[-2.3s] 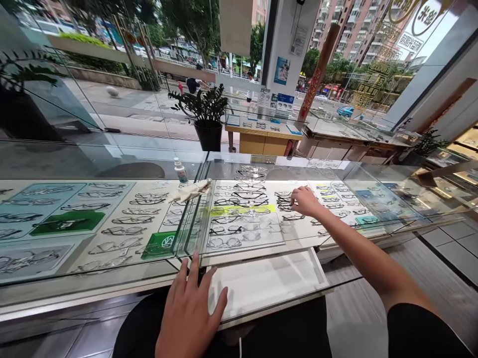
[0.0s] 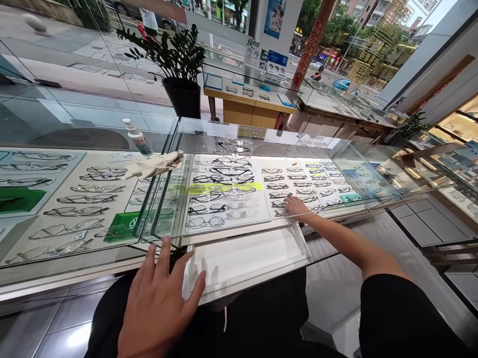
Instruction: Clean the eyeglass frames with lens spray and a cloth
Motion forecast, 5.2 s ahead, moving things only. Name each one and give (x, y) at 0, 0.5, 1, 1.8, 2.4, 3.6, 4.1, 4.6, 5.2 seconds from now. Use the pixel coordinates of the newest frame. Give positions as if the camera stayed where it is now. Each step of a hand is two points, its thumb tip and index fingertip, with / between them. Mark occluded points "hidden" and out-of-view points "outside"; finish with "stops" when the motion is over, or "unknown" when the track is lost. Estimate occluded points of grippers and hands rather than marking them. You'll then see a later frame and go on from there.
thin metal eyeglass frames: (232, 180) (232, 180) (236, 184) (261, 244) (268, 245) (252, 206) stops
left hand: (199, 272)/(191, 254) (198, 259)/(198, 241) (236, 192)/(233, 188) (252, 246)/(249, 247) (261, 249)/(259, 253) (258, 216)/(251, 212) (274, 251)/(265, 255) (231, 173)/(228, 171) (235, 177)/(227, 174)
right hand: (288, 211)/(287, 211) (278, 228)/(293, 232) (304, 207)/(310, 217) (306, 205)/(308, 210) (302, 207)/(302, 208) (299, 209)/(299, 211) (299, 209)/(300, 210) (300, 207)/(303, 203) (300, 207)/(303, 203)

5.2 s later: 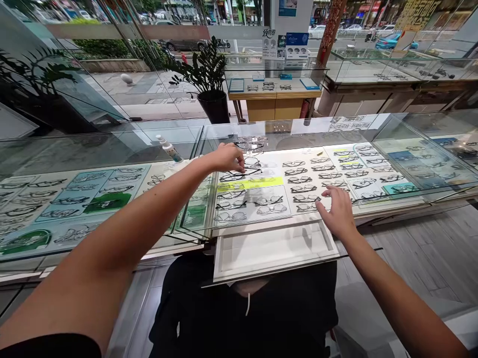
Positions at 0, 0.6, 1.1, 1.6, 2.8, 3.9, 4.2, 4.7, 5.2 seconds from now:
black-rimmed eyeglass frames: (247, 168) (266, 253) (272, 203) (272, 190) (271, 187) (271, 181) stops
left hand: (248, 174)/(240, 171) (264, 259)/(258, 259) (265, 204)/(264, 205) (270, 190)/(270, 192) (278, 182)/(270, 184) (264, 182)/(267, 181) (264, 183)/(268, 181) (268, 190)/(268, 190) (269, 190)/(270, 187)

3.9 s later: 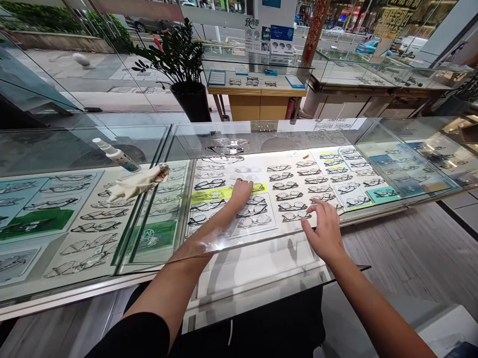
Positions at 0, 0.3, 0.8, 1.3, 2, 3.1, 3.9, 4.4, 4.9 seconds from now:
round wire eyeglass frames: (226, 148) (226, 148) (226, 148) (226, 148) (226, 148) (210, 155) (232, 294) (233, 227) (231, 212)
left hand: (247, 190)/(251, 189) (247, 191)/(251, 189) (251, 199)/(251, 199) (252, 200)/(254, 196) (206, 280)/(214, 275) (179, 275)/(172, 245) (183, 282)/(171, 250) (182, 281)/(171, 250) (191, 282)/(169, 251)
right hand: (305, 218)/(308, 215) (305, 218)/(308, 215) (305, 218)/(308, 216) (306, 218)/(308, 215) (246, 166)/(248, 165) (223, 157)/(219, 156) (254, 285)/(249, 281) (237, 226)/(242, 223) (231, 203)/(236, 204)

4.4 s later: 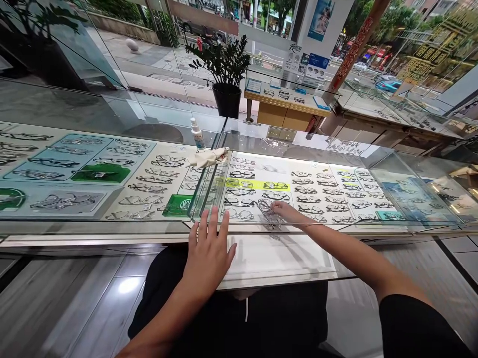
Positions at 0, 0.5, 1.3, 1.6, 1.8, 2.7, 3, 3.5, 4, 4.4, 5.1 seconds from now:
round wire eyeglass frames: (267, 210) (265, 198) (271, 167) stops
right hand: (268, 211)/(272, 209) (264, 192)/(267, 194) (277, 170)/(277, 168) (274, 174)/(271, 173) (274, 175)/(271, 172) (275, 177)/(274, 179) (275, 174)/(272, 173) (268, 176)/(268, 175) (250, 256)/(242, 253) (272, 168)/(274, 174) (274, 156)/(272, 150)

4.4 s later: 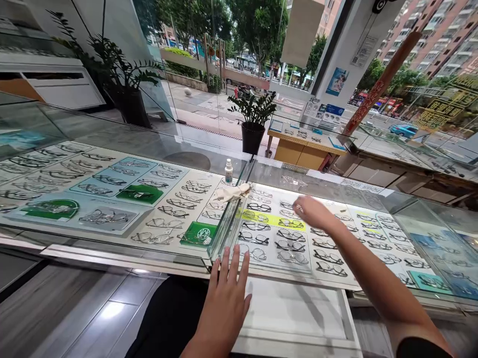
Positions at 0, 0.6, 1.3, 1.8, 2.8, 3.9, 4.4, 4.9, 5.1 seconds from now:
empty white drawer: (291, 313) (291, 313) (291, 313) (291, 313) (291, 313) (280, 314) (278, 299) (281, 290) (281, 290)
white drawer with papers: (123, 264) (123, 264) (123, 264) (123, 264) (123, 264) (123, 264) (132, 268) stops
left hand: (255, 290)/(250, 252) (257, 292)/(251, 255) (256, 295)/(251, 255) (255, 296)/(250, 256) (249, 301)/(249, 255) (246, 273)/(252, 258) (156, 275)/(149, 274) (182, 267)/(179, 274) (181, 268)/(179, 276)
right hand: (295, 209)/(295, 214) (297, 196)/(294, 189) (291, 284)/(294, 259) (285, 215)/(294, 205) (286, 200)/(287, 201) (283, 333)/(271, 297) (280, 291)/(291, 254) (282, 266)/(290, 236) (282, 267)/(290, 236)

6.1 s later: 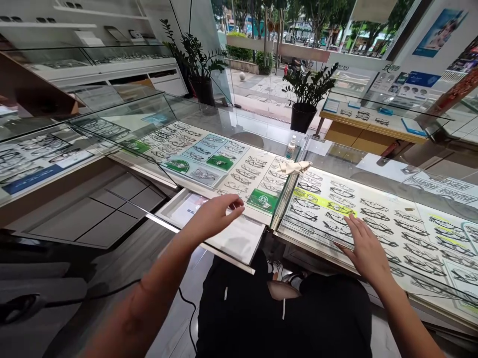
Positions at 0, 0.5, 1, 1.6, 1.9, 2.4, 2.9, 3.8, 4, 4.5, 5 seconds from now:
round silver eyeglass frames: (300, 226) (300, 226) (300, 226) (300, 226) (300, 226) (300, 226) (300, 226) (299, 219) (299, 218) (298, 221) (296, 247)
empty white drawer: (326, 259) (326, 259) (326, 259) (326, 257) (330, 269) (331, 272) (325, 274) stops
small white lens spray bottle: (291, 147) (291, 147) (279, 147) (264, 148) stops
left hand: (244, 210)/(242, 212) (289, 157)/(279, 142) (283, 154)/(278, 148) (263, 158)/(246, 145) (289, 190)/(288, 170) (295, 192)/(296, 178) (292, 188)/(289, 177) (242, 232)/(250, 195) (244, 230)/(251, 196) stops
right hand: (338, 241)/(345, 218) (292, 179)/(295, 165) (299, 259)/(300, 264) (329, 260)/(330, 266) (320, 295)/(317, 295) (336, 281)/(340, 299) (299, 223)/(301, 214) (306, 221)/(302, 218) (305, 222)/(303, 219) (300, 233)/(303, 228) (305, 262)/(302, 266)

